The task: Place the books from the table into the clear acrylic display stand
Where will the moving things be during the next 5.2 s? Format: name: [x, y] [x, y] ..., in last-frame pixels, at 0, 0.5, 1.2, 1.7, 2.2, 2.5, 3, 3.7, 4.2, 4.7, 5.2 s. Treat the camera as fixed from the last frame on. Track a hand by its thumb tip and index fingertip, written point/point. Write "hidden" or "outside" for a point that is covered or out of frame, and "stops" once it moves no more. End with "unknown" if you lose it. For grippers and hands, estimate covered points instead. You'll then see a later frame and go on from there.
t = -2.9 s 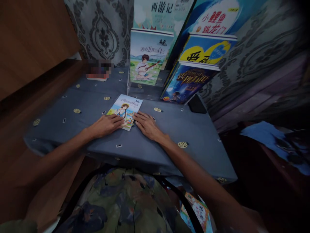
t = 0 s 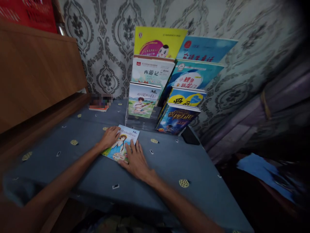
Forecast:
light blue book with a girl in a straw hat on the cover: [121, 144] [121, 145] [129, 136] [135, 138] [135, 138] [134, 137] [136, 128] [145, 98] [146, 98] [146, 97] [144, 99]
left hand: [119, 133]/[121, 131] [116, 129]/[115, 126] [117, 117]/[120, 122] [119, 130]/[122, 136] [121, 132]/[126, 135] [121, 131]/[126, 133] [128, 128]/[128, 124] [135, 97]/[131, 94] [135, 97]/[132, 97] [134, 97]/[131, 99] [131, 100]/[130, 100]
right hand: [118, 161]/[125, 143] [123, 161]/[125, 146] [141, 140]/[139, 133] [144, 144]/[144, 141] [144, 145]/[144, 140] [145, 145]/[143, 141] [146, 136]/[145, 132] [155, 102]/[154, 101] stops

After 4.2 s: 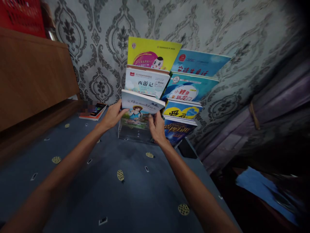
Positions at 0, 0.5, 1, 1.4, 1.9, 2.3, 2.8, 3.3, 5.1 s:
left hand: [128, 108]/[124, 108] [127, 108]/[124, 109] [124, 111]/[123, 111] [124, 112]/[121, 109] [125, 104]/[123, 99] [124, 105]/[124, 105] [124, 107]/[124, 106] [103, 119]/[101, 114] unknown
right hand: [149, 114]/[147, 112] [149, 114]/[150, 112] [149, 113]/[149, 112] [148, 116]/[147, 113] [151, 112]/[149, 107] [152, 110]/[149, 106] [150, 113]/[148, 107] [140, 136]/[140, 122] [133, 157]/[126, 155]

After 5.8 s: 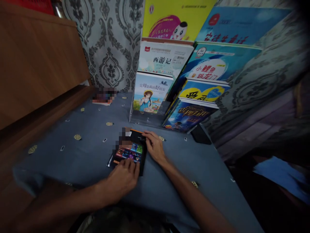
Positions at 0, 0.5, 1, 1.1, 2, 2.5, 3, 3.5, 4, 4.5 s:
left hand: [132, 175]/[137, 164] [122, 139]/[128, 134] [126, 139]/[129, 134] [126, 139]/[129, 134] [126, 139]/[128, 134] [126, 141]/[128, 137] [120, 171]/[121, 156] [140, 160]/[136, 152] [141, 156]/[137, 153] [139, 155]/[136, 154]
right hand: [147, 138]/[139, 135] [126, 141]/[123, 130] [132, 145]/[135, 132] [137, 144]/[140, 132] [143, 162]/[144, 143] [149, 181]/[142, 170] [139, 186]/[133, 175] [134, 185]/[128, 186] [156, 148]/[150, 141] [158, 149]/[150, 142]

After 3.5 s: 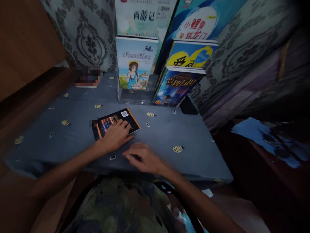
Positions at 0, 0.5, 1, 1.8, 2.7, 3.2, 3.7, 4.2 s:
black and orange animal book with a lion on the cover: [115, 126] [117, 126] [117, 126] [116, 126] [114, 119] stops
left hand: [131, 134]/[128, 129] [132, 131]/[129, 129] [130, 130]/[128, 131] [131, 133]/[129, 128] [114, 138]/[114, 128] [115, 136]/[117, 131] [112, 134]/[117, 130] [111, 133]/[116, 130]
right hand: [125, 154]/[121, 156] [145, 121]/[140, 117] [146, 121]/[140, 117] [141, 128]/[135, 125] [129, 112]/[128, 106] [130, 113]/[127, 107] [128, 124]/[122, 121] [128, 129]/[120, 124]

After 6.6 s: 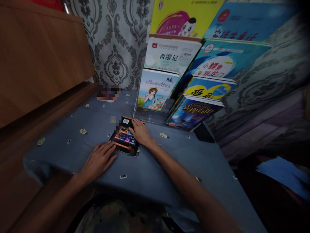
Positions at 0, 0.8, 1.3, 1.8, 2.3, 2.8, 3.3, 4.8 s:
black and orange animal book with a lion on the cover: [126, 135] [127, 170] [131, 173] [145, 142] [144, 147] [144, 147] [144, 147] [132, 142]
left hand: [115, 155]/[117, 146] [103, 187]/[116, 173] [113, 171]/[116, 155] [134, 136]/[131, 128] [134, 138]/[134, 133] [133, 133]/[132, 130] [134, 133]/[133, 128] [151, 146]/[147, 146]
right hand: [129, 128]/[130, 121] [139, 202]/[136, 166] [155, 184]/[144, 171] [159, 143]/[163, 151] [154, 143]/[159, 148] [135, 133]/[131, 126] [150, 133]/[145, 126] [160, 137]/[153, 132]

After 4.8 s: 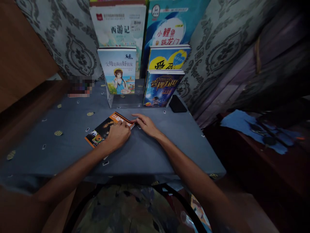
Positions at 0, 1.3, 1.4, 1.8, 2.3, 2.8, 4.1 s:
left hand: [129, 129]/[127, 130] [121, 143]/[120, 136] [121, 142]/[121, 137] [120, 140]/[120, 136] [120, 142]/[122, 137] [114, 150]/[120, 143] [102, 123]/[102, 122]
right hand: [136, 119]/[129, 115] [123, 117]/[122, 111] [123, 117]/[122, 111] [128, 127]/[121, 123] [129, 140]/[122, 139] [129, 147]/[122, 143] [119, 123]/[119, 114]

